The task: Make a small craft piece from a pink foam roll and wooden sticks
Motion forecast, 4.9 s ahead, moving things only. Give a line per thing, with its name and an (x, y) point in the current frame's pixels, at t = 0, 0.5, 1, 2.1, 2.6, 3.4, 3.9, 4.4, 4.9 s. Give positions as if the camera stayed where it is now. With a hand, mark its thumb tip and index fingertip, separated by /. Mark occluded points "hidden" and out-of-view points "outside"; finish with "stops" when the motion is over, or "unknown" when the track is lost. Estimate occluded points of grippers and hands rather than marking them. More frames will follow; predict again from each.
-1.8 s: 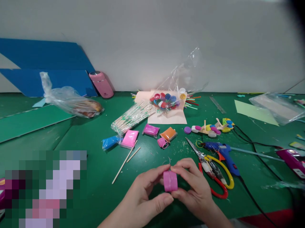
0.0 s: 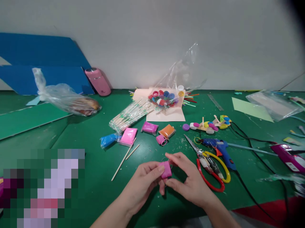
pink foam roll: (165, 170) (166, 169) (166, 170) (167, 147) (170, 143) stops
long wooden stick: (123, 160) (123, 160) (123, 160) (123, 160) (123, 160) (123, 160) (123, 160) (124, 152) (126, 161)
short wooden stick: (133, 152) (133, 152) (133, 152) (133, 152) (133, 152) (133, 153) (148, 175) (154, 183) (181, 201)
left hand: (162, 164)/(166, 173) (166, 163)/(167, 172) (166, 168)/(166, 172) (133, 156)/(132, 150) (132, 154)/(131, 153) (132, 152)/(132, 156) (142, 169)/(143, 172) (119, 154)/(118, 159) (120, 165)/(120, 165)
right hand: (164, 177)/(162, 155) (161, 177)/(159, 158) (160, 177)/(159, 163) (166, 148)/(164, 140) (171, 148)/(172, 138) (163, 165)/(160, 153) (150, 164)/(147, 172) (152, 166)/(149, 174) (163, 161)/(157, 172)

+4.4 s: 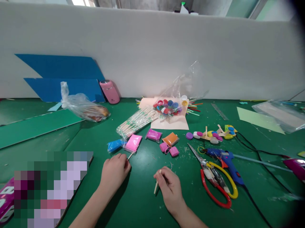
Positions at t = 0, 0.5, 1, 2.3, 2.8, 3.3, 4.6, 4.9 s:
long wooden stick: (129, 157) (130, 165) (131, 164) (162, 185) (163, 168) (155, 170) (151, 171) (147, 176)
short wooden stick: (157, 186) (179, 202) (193, 189) (169, 167) (170, 157) (170, 162) (162, 161) (160, 159)
left hand: (124, 159)/(123, 164) (125, 170)/(125, 170) (127, 169)/(126, 168) (164, 165)/(167, 177) (165, 167)/(165, 175) (155, 159)/(161, 161) (161, 163)/(163, 172) (158, 161)/(161, 169)
right hand: (155, 172)/(152, 181) (166, 169)/(160, 179) (173, 168)/(166, 179) (164, 160)/(161, 158) (164, 161)/(163, 160) (170, 153)/(166, 156) (166, 157)/(162, 156) (175, 160)/(172, 153)

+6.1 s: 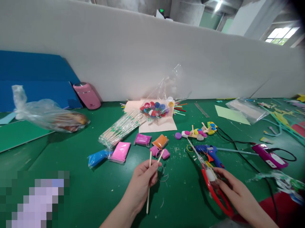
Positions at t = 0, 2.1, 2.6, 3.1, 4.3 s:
long wooden stick: (149, 182) (144, 181) (144, 181) (145, 179) (145, 173)
short wooden stick: (160, 158) (157, 164) stops
red and yellow scissors: (209, 173) (179, 192) (178, 194) stops
left hand: (155, 160)/(158, 164) (152, 163)/(153, 171) (153, 164)/(151, 173) (153, 165)/(152, 170) (151, 168)/(152, 173)
right hand: (213, 176)/(207, 169) (176, 213)/(171, 188) outside/(173, 203) (169, 213)/(168, 196) (166, 212)/(167, 193)

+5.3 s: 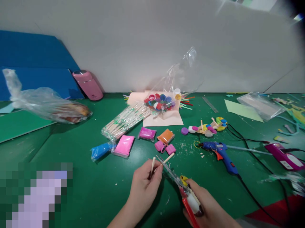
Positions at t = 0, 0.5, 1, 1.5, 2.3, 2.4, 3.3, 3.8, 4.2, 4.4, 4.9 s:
long wooden stick: (152, 171) (150, 172) (150, 179) (150, 174) (150, 177) (149, 177) (149, 175) stops
short wooden stick: (165, 161) (165, 159) (165, 160) (164, 158) (161, 155) (160, 155) (162, 157) (163, 158) (164, 160) stops
red and yellow scissors: (185, 192) (184, 190) (185, 189) (184, 187) (183, 184) (183, 184) (186, 185) (186, 186) (188, 189) (188, 190) (187, 191)
left hand: (159, 165)/(159, 172) (159, 164)/(159, 172) (158, 161)/(156, 170) (158, 161)/(156, 170) (155, 157)/(158, 165) (155, 158)/(157, 165) (157, 159)/(158, 166) (158, 162)/(159, 170) (159, 163)/(159, 174) (159, 164)/(159, 174) (158, 163)/(156, 173)
right hand: (179, 205)/(179, 195) (180, 205)/(179, 193) (179, 207)/(177, 191) (179, 206)/(179, 192) (176, 199)/(181, 193) (175, 201)/(181, 192) (176, 203)/(180, 192) (178, 202)/(177, 189) (180, 185)/(181, 196) (181, 204)/(181, 194) (181, 209)/(181, 197)

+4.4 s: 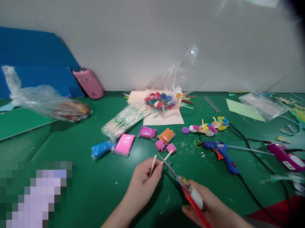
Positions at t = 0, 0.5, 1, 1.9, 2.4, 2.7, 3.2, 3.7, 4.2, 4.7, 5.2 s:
long wooden stick: (151, 172) (150, 172) (150, 177) (151, 178) (151, 179) (152, 182) (151, 175) (153, 182) (152, 182) (152, 180) (154, 181)
short wooden stick: (165, 159) (165, 161) (166, 161) (166, 161) (166, 160) (167, 160) (165, 158) (166, 160) (164, 158) (161, 156) (171, 166)
red and yellow scissors: (188, 189) (187, 191) (187, 190) (188, 189) (188, 188) (188, 189) (187, 187) (188, 187) (189, 186) (208, 181) (205, 176)
left hand: (159, 163)/(159, 173) (159, 162)/(156, 173) (160, 162)/(156, 173) (159, 161)/(157, 172) (158, 160)/(159, 169) (159, 161)/(160, 170) (160, 162)/(158, 171) (159, 161)/(161, 170) (157, 158)/(159, 167) (154, 156)/(157, 162) (165, 166)/(164, 174)
right hand: (181, 204)/(182, 194) (181, 208)/(181, 197) (182, 208)/(179, 192) (183, 206)/(182, 197) (184, 204)/(180, 191) (184, 206)/(181, 194) (182, 202)/(181, 191) (183, 203)/(180, 191) (183, 201)/(181, 189) (207, 187)/(205, 173) (193, 174)/(188, 160)

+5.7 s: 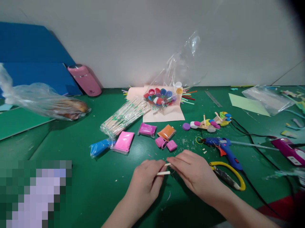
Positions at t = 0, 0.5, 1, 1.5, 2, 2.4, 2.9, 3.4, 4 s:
long wooden stick: (159, 174) (158, 173) (157, 171) (155, 168) (135, 163) (133, 161) (161, 170) (157, 171) (154, 181)
short wooden stick: (167, 165) (164, 163) (164, 163) (163, 162) (173, 165) (173, 165) (172, 164) (172, 167) (165, 165)
left hand: (160, 168)/(165, 169) (157, 166)/(160, 166) (157, 164)/(160, 166) (156, 162)/(160, 166) (144, 154)/(147, 154) (145, 150)/(143, 146) (162, 167)/(167, 175) (167, 166)/(167, 180) (163, 159)/(166, 171)
right hand: (172, 168)/(163, 161) (166, 163)/(162, 165) (166, 163)/(163, 166) (165, 164)/(163, 174) (169, 156)/(163, 162) (170, 157)/(164, 159) (171, 160)/(165, 159) (169, 159)/(169, 165) (164, 155)/(161, 158)

